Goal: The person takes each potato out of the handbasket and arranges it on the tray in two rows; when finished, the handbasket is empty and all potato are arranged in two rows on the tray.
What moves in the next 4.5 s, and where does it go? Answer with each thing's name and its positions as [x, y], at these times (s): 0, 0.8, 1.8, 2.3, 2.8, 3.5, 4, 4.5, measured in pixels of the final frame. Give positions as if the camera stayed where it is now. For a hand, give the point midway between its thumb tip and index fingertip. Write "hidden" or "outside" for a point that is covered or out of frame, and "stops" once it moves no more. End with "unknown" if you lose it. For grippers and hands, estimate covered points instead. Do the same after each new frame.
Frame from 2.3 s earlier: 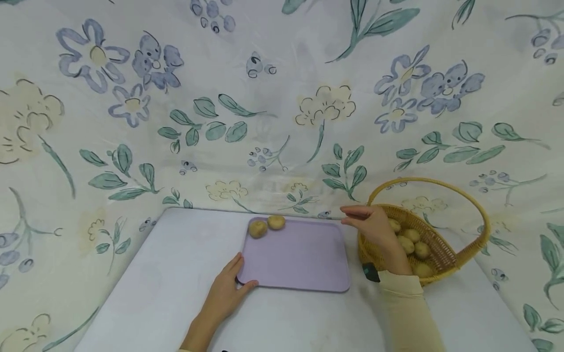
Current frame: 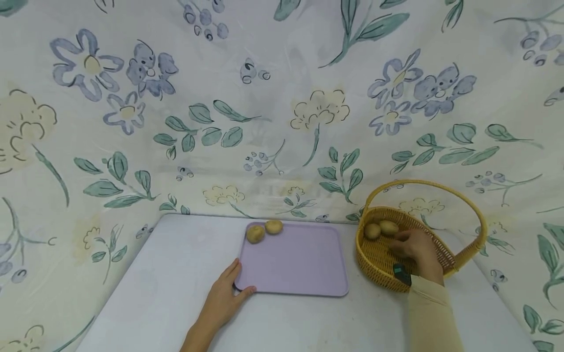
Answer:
small yellow-brown potato: [397, 248] [394, 249] [376, 233] [375, 233] [369, 232] [343, 231] [326, 231] [305, 230]
right hand: [387, 241] [382, 242] [368, 225] [366, 227] [359, 225] [333, 227] [315, 225] [295, 224]

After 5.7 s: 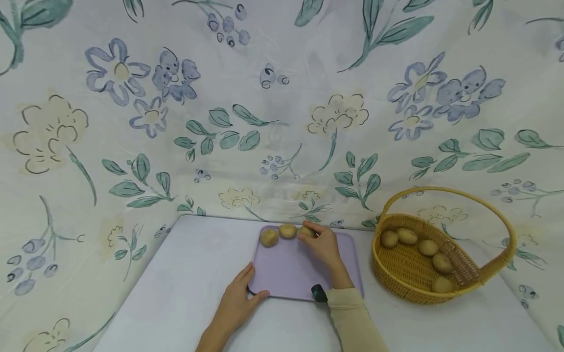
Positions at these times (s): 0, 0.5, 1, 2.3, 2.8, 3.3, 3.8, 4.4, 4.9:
small yellow-brown potato: [442, 285] [442, 285] [442, 285] [442, 285] [442, 285] [442, 285] [442, 285] [446, 283] [422, 270]
right hand: [295, 229] [294, 230] [292, 233] [305, 223] [347, 223] [392, 233] [420, 242] [422, 254] [423, 245]

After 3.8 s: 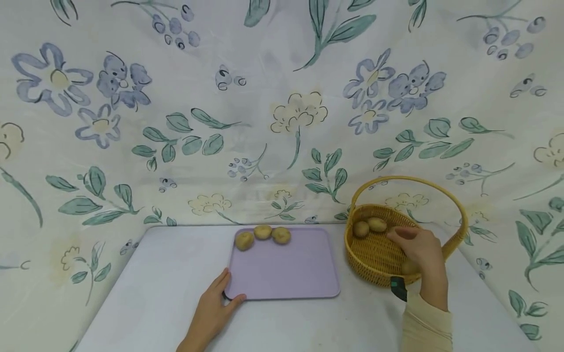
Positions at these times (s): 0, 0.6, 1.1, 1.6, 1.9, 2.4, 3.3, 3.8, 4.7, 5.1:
small yellow-brown potato: [412, 267] [410, 267] [387, 257] [363, 245] [363, 245] [363, 245] [363, 245] [363, 245] [359, 249] [358, 249]
right hand: [386, 230] [389, 241] [389, 233] [380, 235] [373, 240] [367, 238] [359, 240] [356, 242] [352, 246] [352, 247]

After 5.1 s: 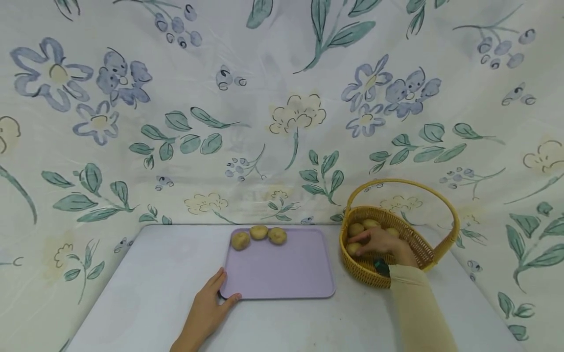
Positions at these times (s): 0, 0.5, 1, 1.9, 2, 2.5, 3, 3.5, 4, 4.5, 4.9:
small yellow-brown potato: [354, 249] [355, 245] [354, 238] [320, 232] [317, 231] [303, 231] [299, 233] [296, 236] stops
right hand: [347, 248] [348, 242] [347, 237] [313, 230] [310, 229] [295, 229] [291, 231] [288, 234] [286, 235] [286, 231] [291, 228]

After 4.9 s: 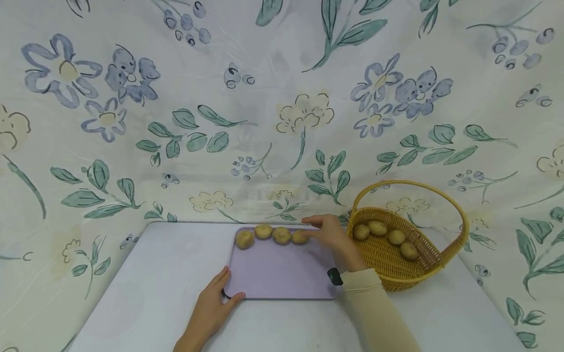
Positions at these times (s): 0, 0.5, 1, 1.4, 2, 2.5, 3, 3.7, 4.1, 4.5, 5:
right hand: [297, 228] [321, 231] [348, 229] [355, 229] stops

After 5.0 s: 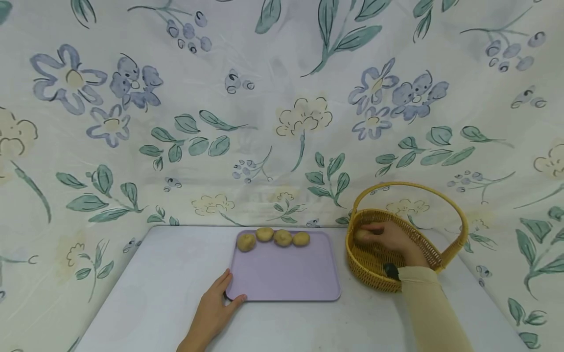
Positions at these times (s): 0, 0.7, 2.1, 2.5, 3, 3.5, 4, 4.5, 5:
small yellow-brown potato: [364, 237] [364, 227] [317, 242] [290, 247] [264, 251] [252, 254] [245, 256] stops
right hand: [357, 233] [357, 226] [310, 242] [285, 245] [259, 250] [245, 252] [237, 256] stops

